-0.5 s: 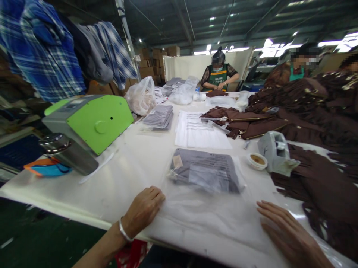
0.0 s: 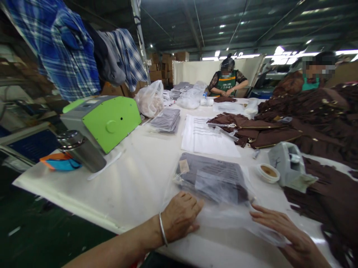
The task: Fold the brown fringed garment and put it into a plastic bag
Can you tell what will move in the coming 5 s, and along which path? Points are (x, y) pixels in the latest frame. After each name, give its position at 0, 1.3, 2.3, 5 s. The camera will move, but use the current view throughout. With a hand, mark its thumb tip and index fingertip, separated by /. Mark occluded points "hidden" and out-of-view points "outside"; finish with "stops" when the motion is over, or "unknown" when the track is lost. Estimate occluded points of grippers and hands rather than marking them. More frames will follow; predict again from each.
left hand: (197, 225)/(201, 208) (177, 162)/(176, 162) (222, 213)/(225, 190) (228, 220)/(227, 191)
right hand: (267, 231)/(255, 221) (255, 203)/(256, 210) (303, 164)/(302, 170) unknown

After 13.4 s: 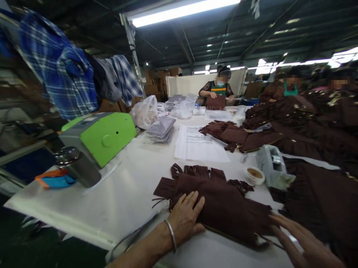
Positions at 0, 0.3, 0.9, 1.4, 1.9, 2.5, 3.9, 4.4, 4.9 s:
brown fringed garment: (218, 203) (213, 205) (219, 205) (222, 205) (220, 202) (222, 203) (193, 170) (206, 186) (206, 191)
left hand: (207, 232)/(205, 198) (196, 220)/(197, 199) (176, 185)/(172, 182) (196, 175)/(194, 186) (157, 205)/(162, 203) (167, 201)/(168, 197) unknown
right hand: (276, 233)/(271, 217) (201, 192)/(199, 176) (192, 202)/(192, 186) (204, 191)/(202, 181) (197, 200)/(195, 189) (191, 202)/(191, 206) unknown

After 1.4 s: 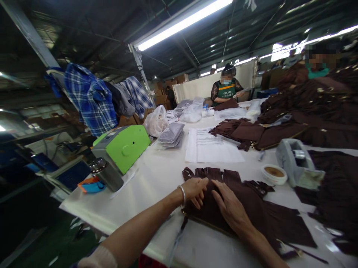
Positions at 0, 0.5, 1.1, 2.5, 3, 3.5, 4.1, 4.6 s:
brown fringed garment: (238, 207) (235, 204) (236, 204) (204, 171) (218, 187) (219, 193) (223, 198) (227, 203)
left hand: (204, 175)/(204, 188) (170, 206)/(175, 205) (178, 202)/(179, 198) unknown
right hand: (214, 192)/(212, 182) (207, 201)/(205, 190) (201, 203)/(201, 207) unknown

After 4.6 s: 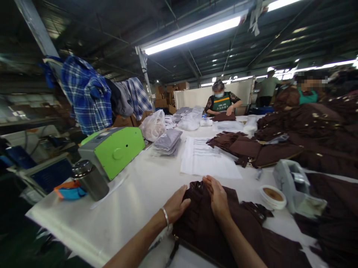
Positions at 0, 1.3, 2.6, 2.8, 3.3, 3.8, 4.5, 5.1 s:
brown fringed garment: (224, 227) (218, 221) (212, 222) (211, 221) (217, 233) (222, 237) (223, 239) (226, 239)
left hand: (191, 202)/(190, 187) (223, 251)/(249, 239) (183, 196)/(183, 185) (184, 204)/(186, 189) (201, 215)/(203, 209) (236, 224)/(235, 222) (232, 223)/(233, 219) (232, 223)/(233, 219)
right hand: (214, 178)/(208, 177) (298, 247)/(264, 232) outside/(240, 244) (237, 252)/(230, 237) (254, 259)/(247, 229) (257, 226)/(261, 230) (254, 211)/(263, 203) (250, 210)/(257, 206)

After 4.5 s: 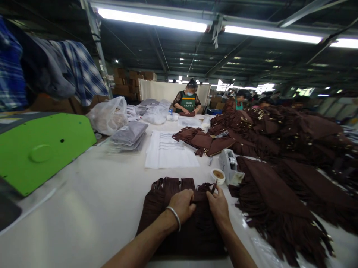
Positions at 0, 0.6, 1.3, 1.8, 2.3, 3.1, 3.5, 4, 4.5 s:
brown fringed garment: (183, 222) (185, 222) (183, 223) (178, 229) (176, 229) (170, 231) (168, 232) (169, 234) (169, 221)
left hand: (192, 206)/(192, 203) (192, 206)/(192, 203) (192, 207)/(192, 203) (181, 207)/(186, 204) (176, 199)/(182, 196) (176, 200)/(183, 193) (176, 198)/(183, 195) (176, 209)/(183, 205) (143, 192)/(144, 192)
right hand: (207, 192)/(212, 184) (205, 192)/(209, 187) (215, 187)/(214, 190) (186, 205)/(185, 195) (192, 194)/(187, 195) (189, 211)/(186, 199) (185, 217)/(179, 208) (191, 233)/(189, 213) (197, 189)/(199, 197)

